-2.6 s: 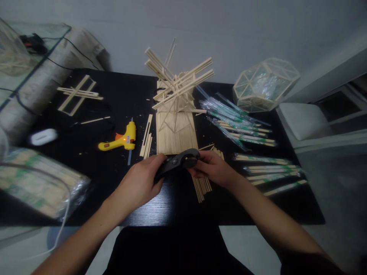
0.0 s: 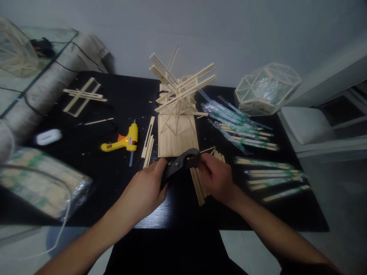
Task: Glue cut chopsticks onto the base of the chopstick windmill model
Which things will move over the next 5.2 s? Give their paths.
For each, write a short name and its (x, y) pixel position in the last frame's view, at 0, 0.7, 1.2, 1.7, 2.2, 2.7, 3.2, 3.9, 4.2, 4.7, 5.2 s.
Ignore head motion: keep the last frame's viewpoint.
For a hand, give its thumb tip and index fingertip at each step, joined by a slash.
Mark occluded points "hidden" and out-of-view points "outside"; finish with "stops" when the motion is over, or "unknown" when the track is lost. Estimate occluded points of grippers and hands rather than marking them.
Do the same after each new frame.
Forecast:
black cutting shears: (177, 163) (178, 165) (178, 177) (175, 175) (157, 154) (165, 159) (178, 163) stops
pair of bamboo chopsticks: hidden hidden hidden hidden (190, 169) (187, 162) (192, 156) stops
left hand: (162, 180)/(165, 175) (158, 178)/(164, 173) (157, 179)/(168, 175) (155, 177)/(162, 178) (154, 163)/(152, 166) (164, 168)/(162, 170) (162, 172)/(165, 164) (163, 171)/(163, 166) (159, 173)/(161, 170) (162, 170)/(162, 165) (153, 172)/(159, 169)
right hand: (197, 161)/(191, 167) (193, 161)/(195, 173) (193, 181)/(196, 187) (191, 178)/(195, 186) (190, 168)/(191, 178) (190, 162)/(187, 168) (196, 161)/(190, 163) stops

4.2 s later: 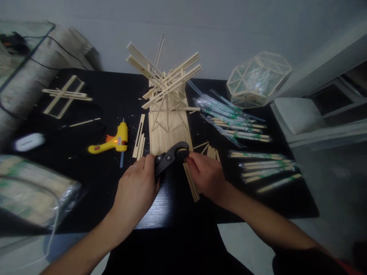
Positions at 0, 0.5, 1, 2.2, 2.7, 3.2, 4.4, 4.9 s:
black cutting shears: (167, 159) (167, 159) (167, 159) hidden (59, 147) (56, 150) stops
pair of bamboo chopsticks: (185, 151) (184, 150) (183, 152) (181, 161) (179, 172) (177, 171) (181, 164) (178, 164)
right hand: (187, 158)/(181, 159) (188, 158)/(182, 159) (188, 157)/(181, 159) (177, 160)/(173, 148) (176, 160)/(178, 148) (176, 160)/(179, 156) (182, 162)/(181, 157) (181, 154)/(183, 148)

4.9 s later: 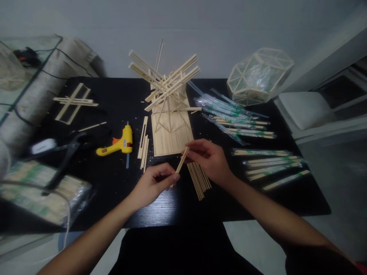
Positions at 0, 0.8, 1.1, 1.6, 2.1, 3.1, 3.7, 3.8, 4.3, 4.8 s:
pair of bamboo chopsticks: (181, 163) (183, 163) (183, 161) (184, 163) (183, 163) (173, 169) (185, 188) (186, 187) (186, 195) hidden
left hand: (180, 176)/(175, 182) (180, 176)/(175, 183) (179, 176)/(175, 183) (181, 177)/(175, 183) (180, 177)/(177, 182) (165, 162)/(163, 165) (182, 177)/(184, 170) (180, 180)/(183, 175) (146, 161)/(141, 165) (145, 172)/(139, 178)
right hand: (184, 153)/(186, 147) (195, 138)/(196, 141) (191, 144)/(192, 144) (192, 147)/(192, 151) (199, 136)/(200, 144) (187, 163)/(188, 164) (191, 163)/(189, 164) (193, 162)/(190, 164) (178, 180)/(174, 181) (190, 175)/(183, 181)

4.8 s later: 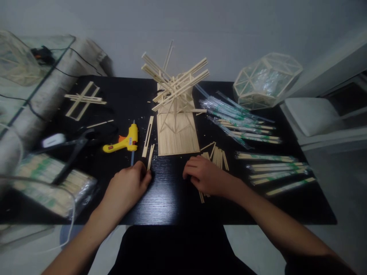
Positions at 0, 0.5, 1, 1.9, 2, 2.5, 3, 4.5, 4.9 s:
cut chopstick pieces: (150, 157) (148, 159) (148, 157) (177, 173) stops
single bamboo chopstick: (152, 154) (151, 155) (153, 155) (143, 165) stops
left hand: (148, 171)/(143, 176) (147, 172)/(142, 176) (148, 169)/(142, 172) (174, 182)/(170, 187) (172, 183)/(169, 191) (175, 196)/(177, 184) (177, 193)/(178, 178) (172, 192)/(176, 178) (172, 191)/(177, 177)
right hand: (193, 175)/(186, 181) (187, 163)/(183, 164) (187, 161)/(185, 162) (179, 177)/(174, 176) (178, 179)/(173, 176) (177, 183)/(172, 175) stops

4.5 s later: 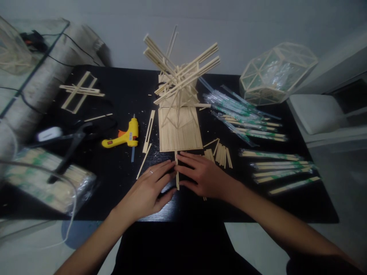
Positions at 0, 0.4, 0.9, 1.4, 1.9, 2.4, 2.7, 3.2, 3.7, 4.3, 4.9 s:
yellow hot glue gun: (127, 137) (127, 137) (128, 136) (125, 134) (131, 152) (153, 163) (154, 161) (155, 160) (154, 163) (156, 160) (156, 163)
left hand: (174, 189)/(178, 175) (174, 188)/(179, 174) (117, 143)/(117, 128) (119, 138)/(117, 128) (138, 157)/(135, 154) (158, 167)/(153, 171) (160, 165)/(152, 169) (160, 165)/(152, 169) (160, 167)/(151, 173) (162, 165)/(155, 168) (162, 168)/(152, 174)

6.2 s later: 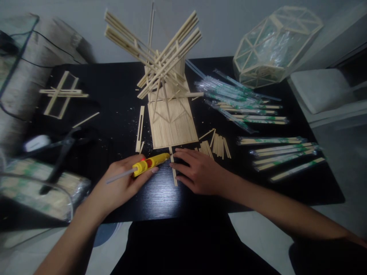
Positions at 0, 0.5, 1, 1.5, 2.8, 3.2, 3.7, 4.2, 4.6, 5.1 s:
yellow hot glue gun: (147, 164) (144, 164) (115, 139) (112, 142) stops
left hand: (156, 169)/(149, 174) (151, 169)/(147, 171) (114, 148)/(110, 138) (147, 165)/(150, 155) (175, 185)/(173, 159) (174, 186)/(173, 159) (172, 184)/(175, 159) stops

